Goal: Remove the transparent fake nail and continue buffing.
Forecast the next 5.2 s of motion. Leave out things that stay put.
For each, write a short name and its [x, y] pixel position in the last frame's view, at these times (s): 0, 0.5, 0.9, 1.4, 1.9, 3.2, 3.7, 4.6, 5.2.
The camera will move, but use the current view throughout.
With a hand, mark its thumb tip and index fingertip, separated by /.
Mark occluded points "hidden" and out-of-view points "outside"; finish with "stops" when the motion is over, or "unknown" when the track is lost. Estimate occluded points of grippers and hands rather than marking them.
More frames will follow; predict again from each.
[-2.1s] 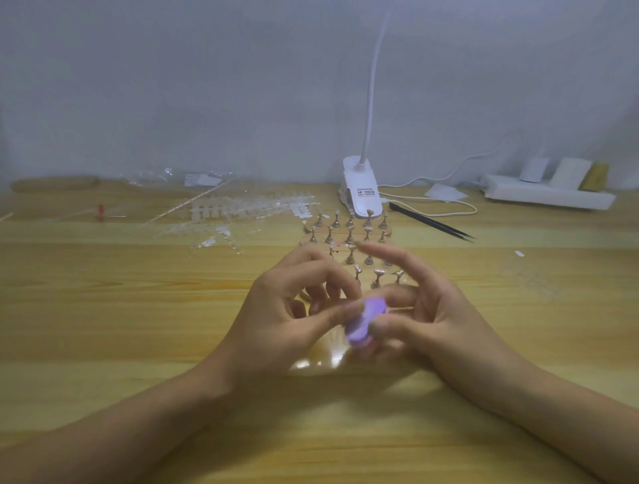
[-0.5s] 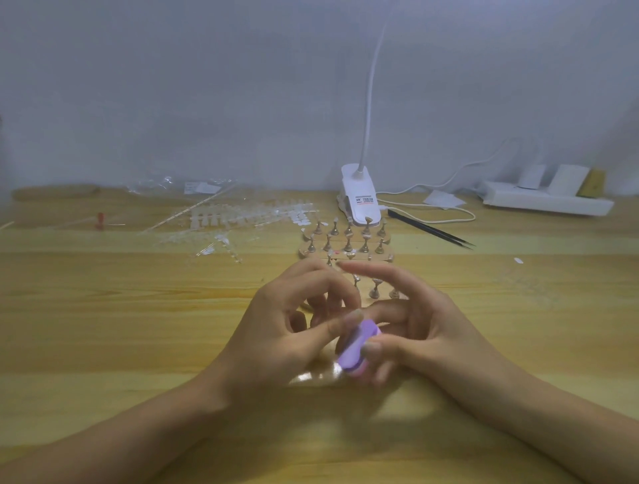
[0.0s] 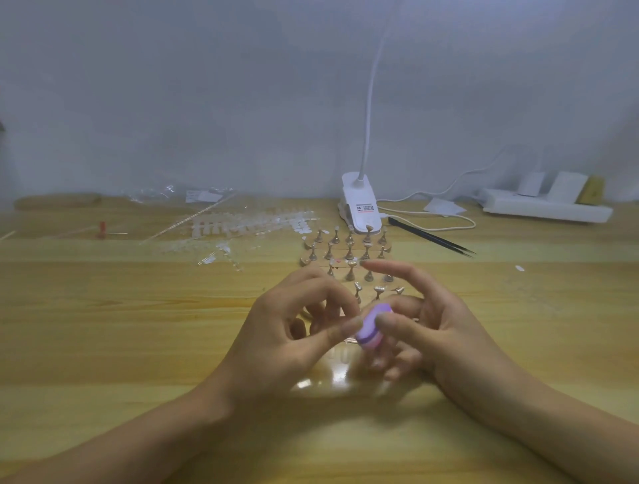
purple nail buffer: [372, 325] [365, 358] [368, 354] [368, 348] [376, 326] [369, 351] [371, 329] [374, 326] [360, 356]
right hand: [360, 329]/[356, 261] [358, 351]/[345, 276] [360, 341]/[347, 274] [359, 337]/[348, 272] [363, 327]/[360, 266] [358, 339]/[350, 272] [359, 338]/[357, 263] [371, 325]/[359, 262] [355, 347]/[349, 267]

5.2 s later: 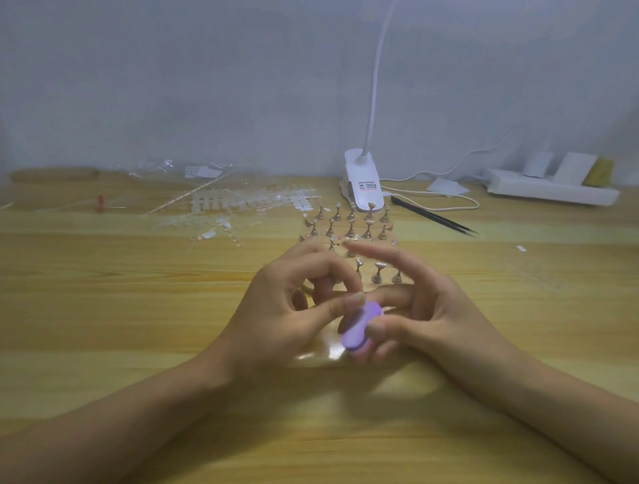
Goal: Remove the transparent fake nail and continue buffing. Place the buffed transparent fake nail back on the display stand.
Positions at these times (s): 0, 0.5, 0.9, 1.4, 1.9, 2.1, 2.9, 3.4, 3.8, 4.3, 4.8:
purple nail buffer: [360, 326] [370, 308] [372, 304] [365, 323] [379, 299] [384, 287] [448, 251] [456, 254] [464, 258] [477, 264] [477, 264]
transparent fake nail: [363, 293] [360, 290] [360, 288] [363, 294] [364, 295] [364, 295] [356, 295] [364, 289] [361, 251] [358, 261] [358, 262]
left hand: [366, 299]/[359, 301] [365, 297]/[357, 301] [369, 297]/[359, 299] [369, 301]/[359, 303] [367, 300]/[358, 303] [374, 303]/[360, 306] [372, 291]/[352, 302] [382, 298]/[370, 302] [375, 266]/[357, 237] [337, 293]/[330, 232] [336, 292]/[330, 235]
right hand: [356, 317]/[351, 240] [363, 307]/[357, 237] [363, 308]/[358, 240] [358, 306]/[352, 245] [375, 291]/[360, 243] [379, 273]/[378, 229] [440, 256]/[440, 234] [368, 317]/[363, 287] [367, 262]/[366, 244] [359, 267]/[355, 257] [360, 269]/[358, 262]

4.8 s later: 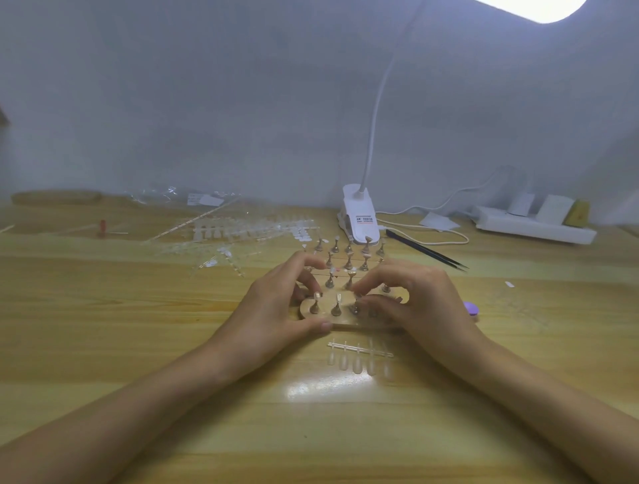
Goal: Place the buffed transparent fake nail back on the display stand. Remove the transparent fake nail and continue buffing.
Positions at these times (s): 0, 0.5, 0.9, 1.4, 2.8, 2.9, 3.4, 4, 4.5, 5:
purple nail buffer: [469, 309] [469, 309] [469, 309] [469, 309] [469, 309] [469, 309] [469, 309] [459, 306] [393, 333] [375, 336]
transparent fake nail: hidden hidden hidden hidden [366, 363] [366, 362] [343, 319] [370, 387] [346, 350] [358, 328]
clear strip of fake nails: [359, 353] [359, 353] [359, 353] hidden [366, 351] [358, 351] [344, 350] stops
left hand: [334, 325]/[330, 269] [335, 325]/[330, 270] [335, 325]/[331, 269] [365, 372]/[360, 362] [367, 370]/[365, 355] [374, 371]/[365, 342] [346, 316]/[340, 314] [370, 379]/[357, 381] [351, 351]/[339, 350] [368, 342]/[353, 338]
right hand: [358, 302]/[356, 296] [353, 296]/[354, 285] [377, 297]/[360, 290] [376, 357]/[384, 348] [377, 330]/[391, 340] [364, 355]/[379, 359] [370, 334]/[340, 324] [443, 308]/[450, 303] [389, 348]/[383, 330] [365, 347]/[363, 328]

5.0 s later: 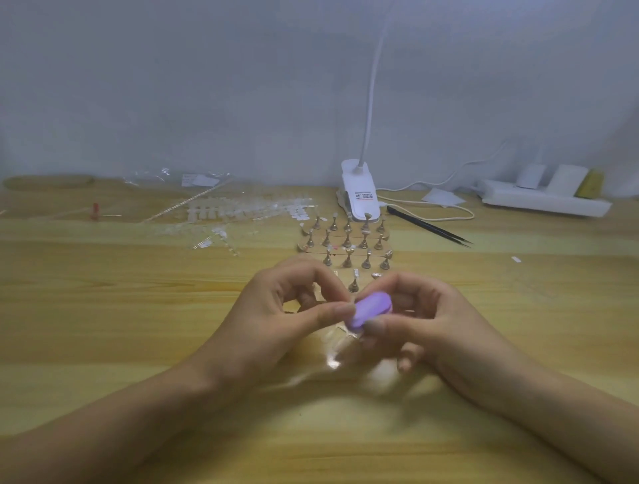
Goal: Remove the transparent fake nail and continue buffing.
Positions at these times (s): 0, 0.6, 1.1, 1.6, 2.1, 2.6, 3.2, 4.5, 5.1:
purple nail buffer: [368, 310] [360, 314] [354, 321] [373, 290] [356, 324] [353, 323] [359, 320] [363, 308] [372, 291]
left hand: [363, 318]/[348, 314] [360, 303]/[345, 302] [359, 302]/[345, 304] [362, 305]/[349, 304] [357, 305]/[349, 306] [357, 305]/[350, 306] [364, 305]/[349, 305] [356, 306]/[348, 308] [357, 304]/[346, 305]
right hand: [361, 324]/[359, 305] [353, 317]/[347, 313] [355, 319]/[350, 314] [364, 305]/[359, 306] [354, 319]/[358, 315] [352, 321]/[354, 316] [354, 319]/[351, 316] [358, 311]/[351, 307] [362, 305]/[351, 304]

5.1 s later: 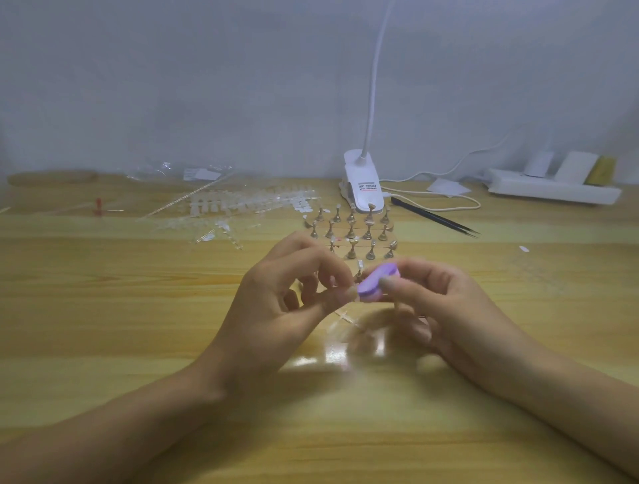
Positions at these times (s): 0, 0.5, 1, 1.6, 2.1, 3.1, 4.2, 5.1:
purple nail buffer: [377, 281] [366, 304] [373, 287] [367, 294] [359, 310] [376, 280] [358, 319] [367, 310]
right hand: [367, 295]/[356, 295] [367, 296]/[364, 290] [374, 298]/[369, 293] [370, 299]/[367, 293] [367, 304]/[361, 299] [375, 290]/[372, 287] [364, 310]/[360, 303] [368, 296]/[371, 298]

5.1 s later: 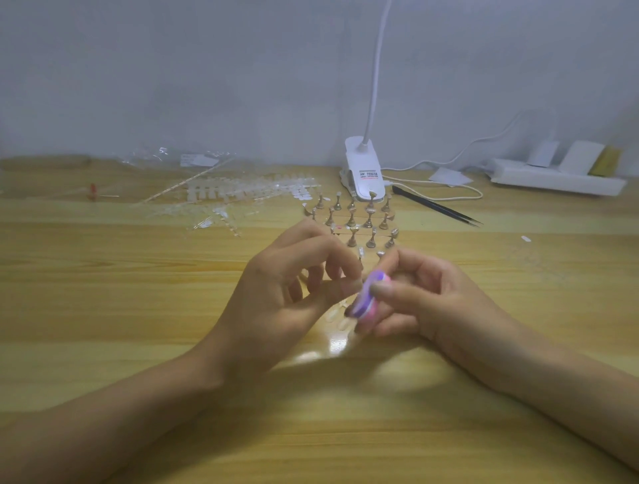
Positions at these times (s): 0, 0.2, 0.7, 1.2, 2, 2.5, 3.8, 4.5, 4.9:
purple nail buffer: [367, 296] [362, 308] [380, 274] [376, 280] [367, 289] [377, 272] [377, 274] [365, 303] [372, 296]
right hand: [369, 282]/[372, 285] [362, 292]/[365, 290] [374, 276]/[381, 275] [373, 279]/[376, 281] [366, 283]/[367, 282] [380, 276]/[371, 275] [385, 272]/[377, 271] [365, 288]/[368, 285] [368, 287]/[374, 288]

